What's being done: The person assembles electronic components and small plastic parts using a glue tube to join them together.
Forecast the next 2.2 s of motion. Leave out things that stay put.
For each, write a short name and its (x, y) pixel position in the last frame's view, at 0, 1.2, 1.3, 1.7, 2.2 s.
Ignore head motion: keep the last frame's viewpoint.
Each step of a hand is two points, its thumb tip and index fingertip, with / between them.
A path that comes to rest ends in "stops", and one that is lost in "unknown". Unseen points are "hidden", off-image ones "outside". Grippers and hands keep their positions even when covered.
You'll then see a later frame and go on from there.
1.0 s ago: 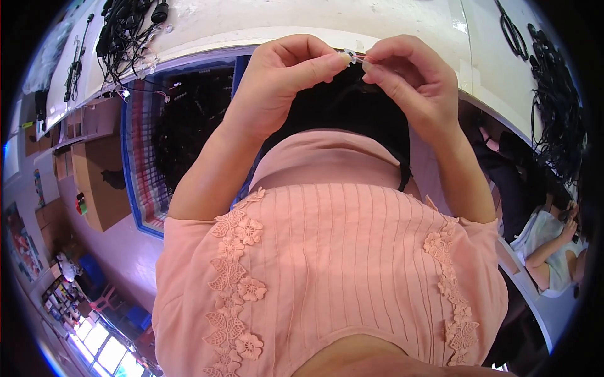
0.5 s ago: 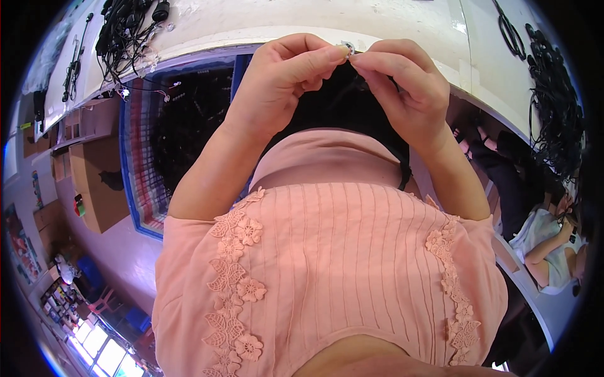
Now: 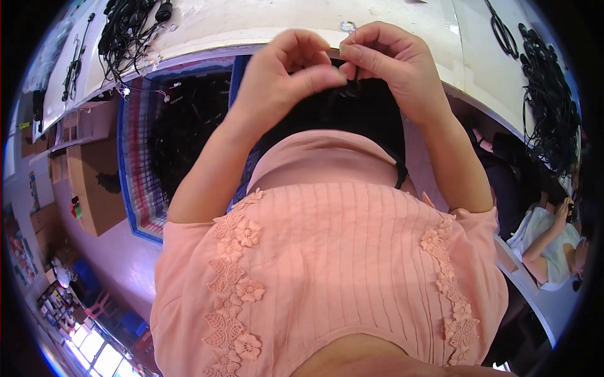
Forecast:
black round lamp socket with cable and small LED board: (350, 29) (301, 30) (315, 33) (313, 39) (324, 66)
white glue tube with blue and red label: hidden outside outside (384, 7) (401, 38)
left hand: (341, 81)/(334, 51) (343, 36)/(338, 21) (357, 40)/(351, 25) (358, 47)/(357, 41) (362, 76)/(362, 68)
right hand: (352, 52)/(346, 46) outside outside (373, 38)/(371, 20) (377, 52)/(373, 46)

